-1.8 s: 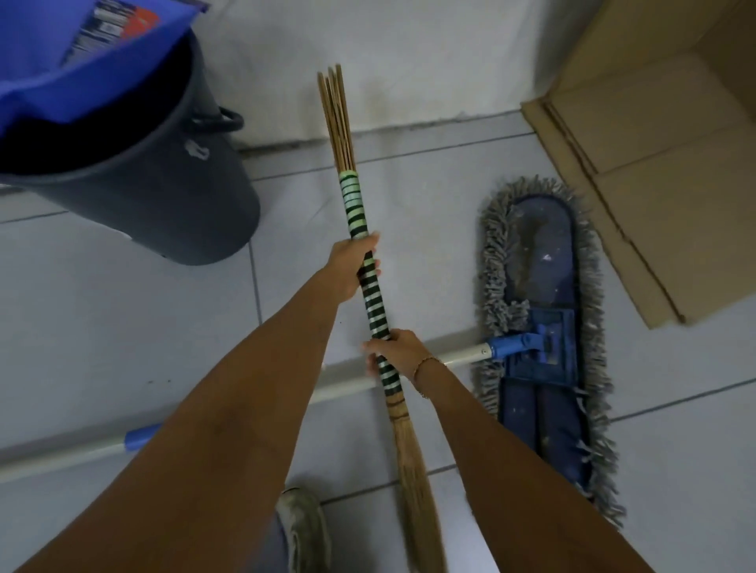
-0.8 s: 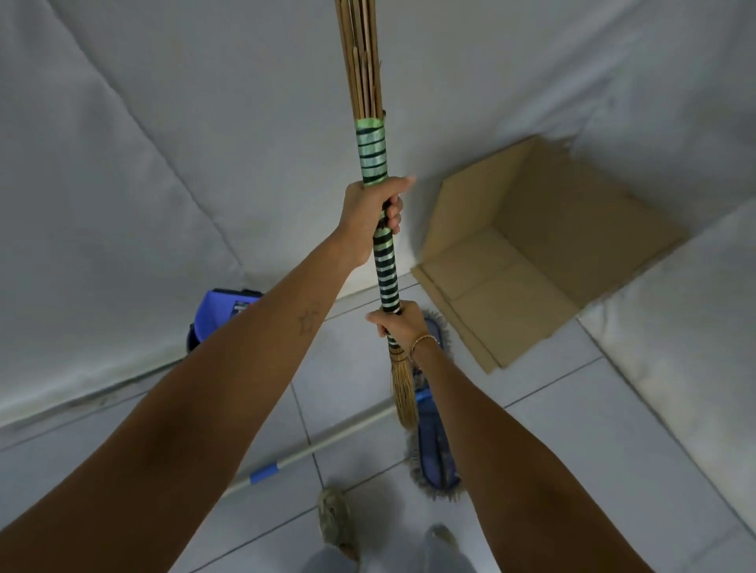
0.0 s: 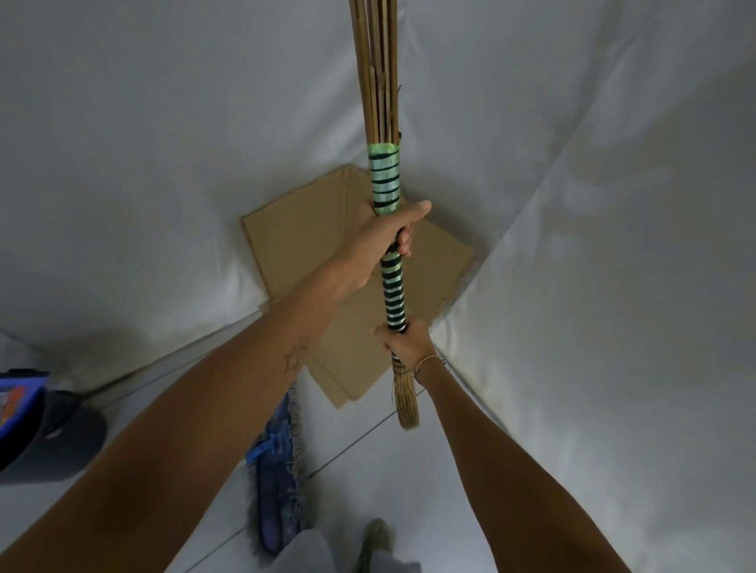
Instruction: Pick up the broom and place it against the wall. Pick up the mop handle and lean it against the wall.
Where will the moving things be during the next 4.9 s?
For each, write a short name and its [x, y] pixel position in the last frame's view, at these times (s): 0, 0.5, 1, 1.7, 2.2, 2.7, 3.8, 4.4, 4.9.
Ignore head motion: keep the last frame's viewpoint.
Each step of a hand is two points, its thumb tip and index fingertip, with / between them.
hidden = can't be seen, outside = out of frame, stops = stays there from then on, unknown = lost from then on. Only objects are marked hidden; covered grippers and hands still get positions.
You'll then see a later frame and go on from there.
straw broom with green and black striped grip: [395, 305] [383, 225] [362, 183] [346, 225] [344, 235] [344, 215] [331, 288] stops
left hand: [427, 210]/[401, 232] [406, 117]/[397, 138] [374, 77]/[372, 93] [354, 147]/[352, 155] [356, 169]/[346, 165] [316, 167]/[320, 165] outside outside outside
right hand: [378, 334]/[386, 340] [364, 238]/[375, 244] [352, 179]/[365, 175] [341, 216]/[349, 211] [343, 216]/[348, 223] [345, 189]/[344, 196] [118, 509]/[134, 498] outside outside

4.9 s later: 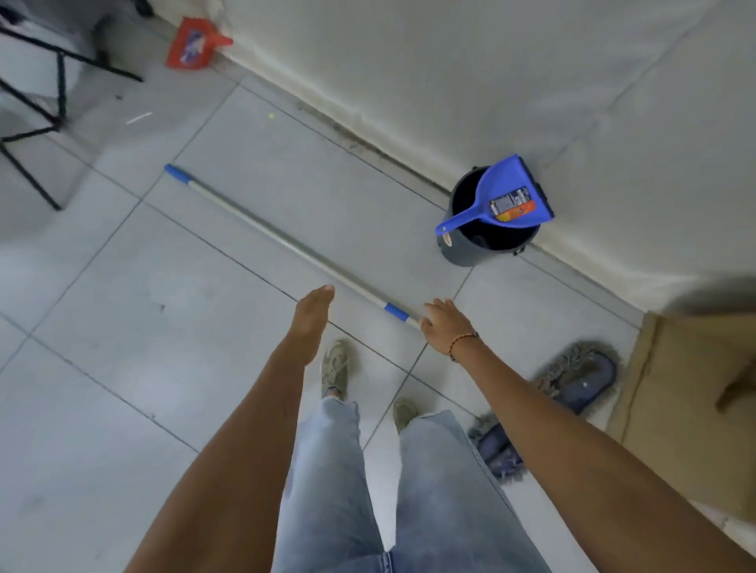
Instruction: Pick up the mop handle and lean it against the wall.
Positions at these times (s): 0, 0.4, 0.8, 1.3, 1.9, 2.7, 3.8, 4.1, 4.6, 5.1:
blue flat dust mop with white handle: [396, 312] [396, 312] [396, 312] [403, 307] [511, 274] outside outside outside outside outside
left hand: [338, 291]/[336, 293] [325, 263]/[330, 269] [340, 250]/[329, 266] [341, 249]/[342, 258] [535, 100]/[507, 138] unknown
right hand: [427, 317]/[427, 311] [399, 320]/[405, 312] [396, 320]/[414, 310] [401, 316]/[408, 318] [494, 304]/[503, 300] [694, 299]/[695, 319] outside outside outside outside

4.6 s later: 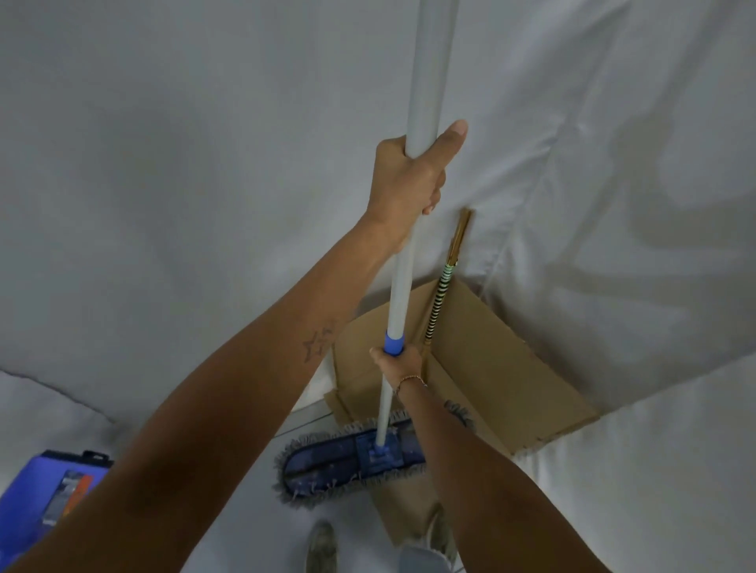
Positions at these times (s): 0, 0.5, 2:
blue flat dust mop with white handle: [393, 344] [430, 306] [380, 287]
left hand: [461, 131]/[428, 172] [469, 113]/[456, 147] [389, 170]/[381, 184]
right hand: [372, 352]/[382, 359] [401, 326]/[408, 326] [367, 307]/[376, 309]

